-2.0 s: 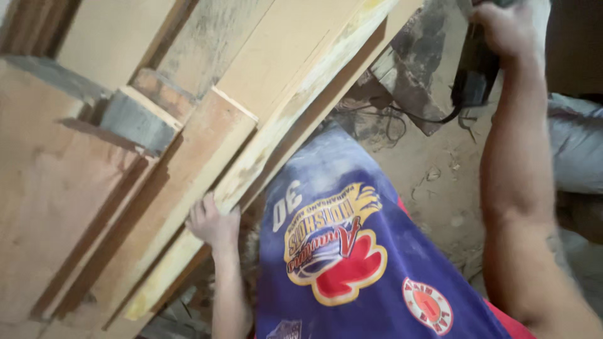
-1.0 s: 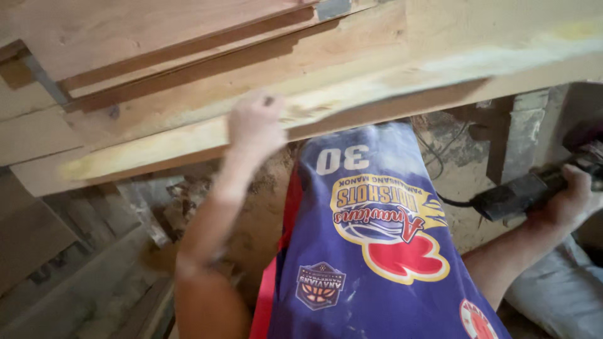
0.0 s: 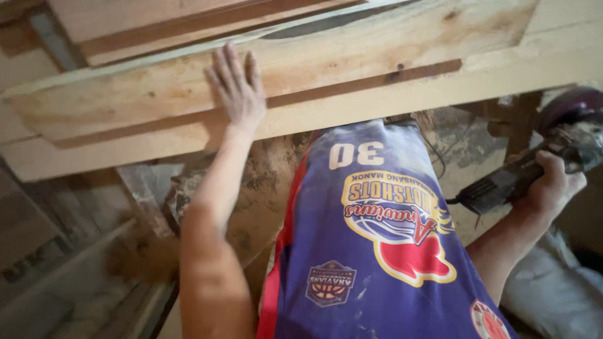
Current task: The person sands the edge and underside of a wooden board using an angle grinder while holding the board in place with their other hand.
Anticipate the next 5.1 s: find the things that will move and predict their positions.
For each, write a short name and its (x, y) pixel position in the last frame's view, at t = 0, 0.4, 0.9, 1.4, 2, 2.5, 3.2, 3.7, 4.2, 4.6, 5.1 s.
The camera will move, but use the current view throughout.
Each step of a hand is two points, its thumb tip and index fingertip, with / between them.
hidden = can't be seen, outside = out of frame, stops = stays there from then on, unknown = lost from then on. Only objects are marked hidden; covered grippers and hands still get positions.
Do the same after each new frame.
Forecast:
angle grinder: (537, 162) (540, 162) (551, 157) (561, 155) (595, 158) (568, 165) (558, 187) (553, 209) (578, 220) (558, 217) (537, 213)
long pale wooden board: (273, 71) (274, 69) (259, 65) (279, 63) (290, 63) (292, 90) stops
shorter orange-toned board with dark knot: hidden hidden hidden hidden hidden outside outside (494, 15) (428, 115) (451, 116) (432, 125)
left hand: (253, 72)/(250, 55) (245, 69)/(245, 52) (232, 92)/(211, 38) (248, 95)/(242, 63) (354, 73)/(350, 46) outside outside (374, 92)/(383, 13) (307, 154)/(316, 136) (327, 135)/(315, 111) (289, 138)/(292, 136)
right hand: (546, 159)/(563, 154) (547, 160)/(566, 152) (563, 154)/(583, 145) (575, 150)/(594, 138) (602, 150)/outside (581, 164)/(598, 153) (563, 187)/(571, 181) (560, 210)/(560, 195) (580, 228)/(580, 210) (563, 227)/(553, 206) (536, 224)/(536, 198)

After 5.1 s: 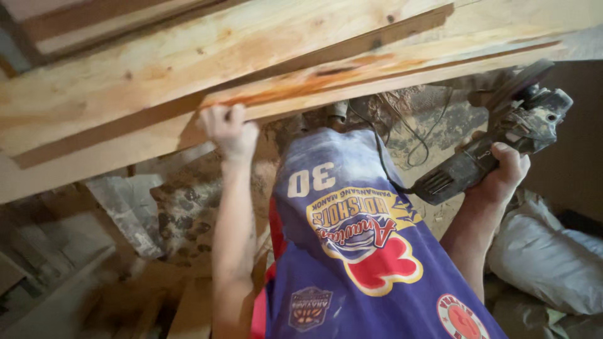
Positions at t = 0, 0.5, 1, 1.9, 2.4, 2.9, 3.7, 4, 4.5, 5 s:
angle grinder: (499, 139) (512, 127) (498, 115) (420, 108) (404, 106) (394, 93) (494, 66) (557, 60) (542, 76) (415, 95)
shorter orange-toned board with dark knot: (382, 71) (353, 69) (316, 65) (321, 49) (342, 54) (346, 62) (377, 61) (391, 61) (386, 71) (364, 63)
left hand: (242, 116)/(242, 113) (206, 121)/(199, 123) (160, 134)/(151, 129) (288, 110)/(271, 96) (255, 109)/(219, 75) (270, 102)/(252, 87) (275, 101)/(255, 91) (275, 105)/(254, 96) (274, 112)/(256, 101) (278, 107)/(262, 91)
right hand: (500, 149)/(497, 125) (513, 139)/(512, 115) (497, 134)/(496, 111) (440, 134)/(421, 100) (396, 132)/(403, 103) (388, 117)/(406, 87) (483, 85)/(514, 61) (542, 62)/(556, 48) (531, 83)/(556, 64) (415, 128)/(444, 95)

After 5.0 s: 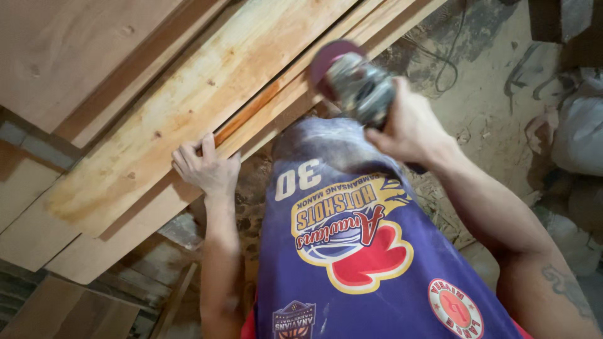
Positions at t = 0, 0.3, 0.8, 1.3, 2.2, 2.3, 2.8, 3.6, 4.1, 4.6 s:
angle grinder: (360, 92) (369, 88) (507, 8) (481, 18) outside (538, 2) (498, 48) (505, 28) (464, 41) (432, 60)
shorter orange-toned board with dark knot: (297, 75) (298, 74) (319, 72) (294, 96) (309, 54) (329, 32) (291, 22) (141, 165) (201, 122) (220, 61)
left hand: (236, 141)/(212, 137) (235, 144)/(212, 136) (222, 154)/(204, 150) (216, 167)/(199, 154) (207, 160)/(173, 146) (232, 144)/(194, 134) outside (182, 167)/(155, 166) (205, 125)/(191, 105) (228, 64)/(217, 37)
right hand: (370, 128)/(391, 82) (377, 124)/(396, 75) (493, 28)/outside (470, 38)/(483, 14) (515, 3)/outside (517, 20)/(532, 1) (487, 62)/(496, 45) (502, 38)/(502, 12) (466, 55)/(464, 25) (427, 75)/(428, 47)

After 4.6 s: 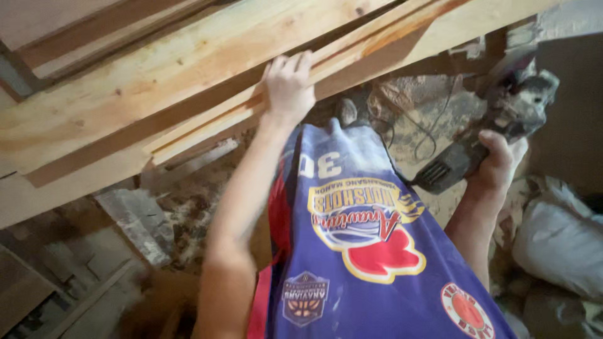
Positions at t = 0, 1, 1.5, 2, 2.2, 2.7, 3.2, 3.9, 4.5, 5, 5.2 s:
angle grinder: (495, 122) (392, 99) (514, 69) (471, 82) (417, 100) (494, 93) (498, 85) (547, 97) (492, 126) (507, 149) (495, 155)
shorter orange-toned board with dark knot: (306, 75) (326, 89) (331, 96) (325, 93) (328, 91) (328, 97) (330, 95) (335, 89) (337, 87) (310, 89) (302, 72)
left hand: (308, 79)/(310, 55) (293, 112)/(286, 70) (288, 116)/(293, 80) (290, 114)/(294, 78) (292, 113)/(294, 77) (290, 115)/(293, 79) (291, 116)/(293, 81) (288, 120)/(292, 86) (293, 115)/(294, 102) (297, 114)/(290, 89) (272, 94)/(263, 67)
right hand: (489, 134)/(492, 111) (399, 129)/(424, 93) (498, 82)/(533, 54) (456, 104)/(490, 79) (416, 129)/(448, 103) (480, 110)/(520, 83) (485, 99)/(519, 72) (537, 67)/(554, 55) (487, 128)/(498, 119) (503, 156)/(507, 148) (488, 157)/(497, 150)

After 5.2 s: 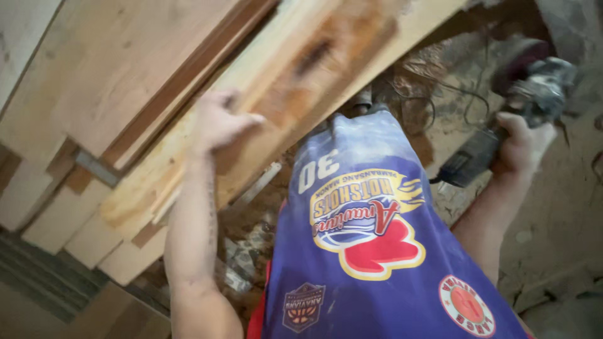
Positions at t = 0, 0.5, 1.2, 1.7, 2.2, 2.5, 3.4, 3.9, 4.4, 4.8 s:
angle grinder: (514, 113) (506, 129) (509, 116) (512, 107) (519, 84) (528, 78) (509, 59) (476, 68) (332, 87) (274, 120)
shorter orange-toned board with dark knot: (283, 89) (254, 65) (244, 78) (263, 91) (283, 82) (351, 73) (332, 53) (345, 37) (312, 46) (312, 46)
left hand: (261, 117)/(248, 96) (263, 111)/(233, 64) (223, 144)/(202, 104) (241, 150)/(228, 112) (277, 110)/(270, 77) (299, 120)/(305, 92) (296, 85)/(301, 62) (322, 47)/(331, 17) (344, 166)/(318, 128) (344, 165)/(330, 144)
right hand: (505, 117)/(515, 106) (503, 132)/(511, 124) (507, 123)/(514, 113) (510, 119)/(511, 106) (513, 96)/(520, 84) (520, 89)/(528, 73) (502, 74)/(504, 48) (480, 88)/(478, 50) (338, 111)/(333, 75) (274, 149)/(279, 107)

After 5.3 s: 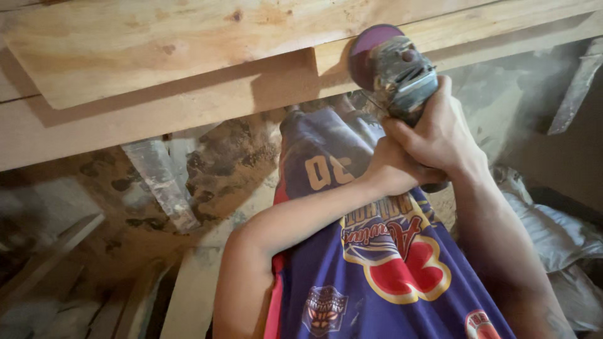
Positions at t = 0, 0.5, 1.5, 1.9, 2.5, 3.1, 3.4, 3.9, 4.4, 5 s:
angle grinder: (403, 89) (448, 79) (457, 83) (503, 77) (560, 67) (426, 68) (450, 76) (524, 77) (509, 76) (352, 88)
left hand: (447, 178)/(429, 152) (463, 176)/(444, 140) (493, 169)/(475, 143) (527, 168)/(508, 143) (554, 149)/(529, 110) (471, 164)/(452, 129) (492, 173)/(473, 135) (546, 167)/(529, 126) (507, 171)/(495, 135) (417, 172)/(396, 131)
right hand: (391, 123)/(429, 85) (421, 107)/(461, 81) (443, 111)/(484, 81) (488, 104)/(535, 74) (541, 84)/(571, 56) (422, 98)/(461, 66) (445, 107)/(481, 74) (509, 100)/(552, 78) (490, 102)/(533, 79) (366, 128)/(385, 85)

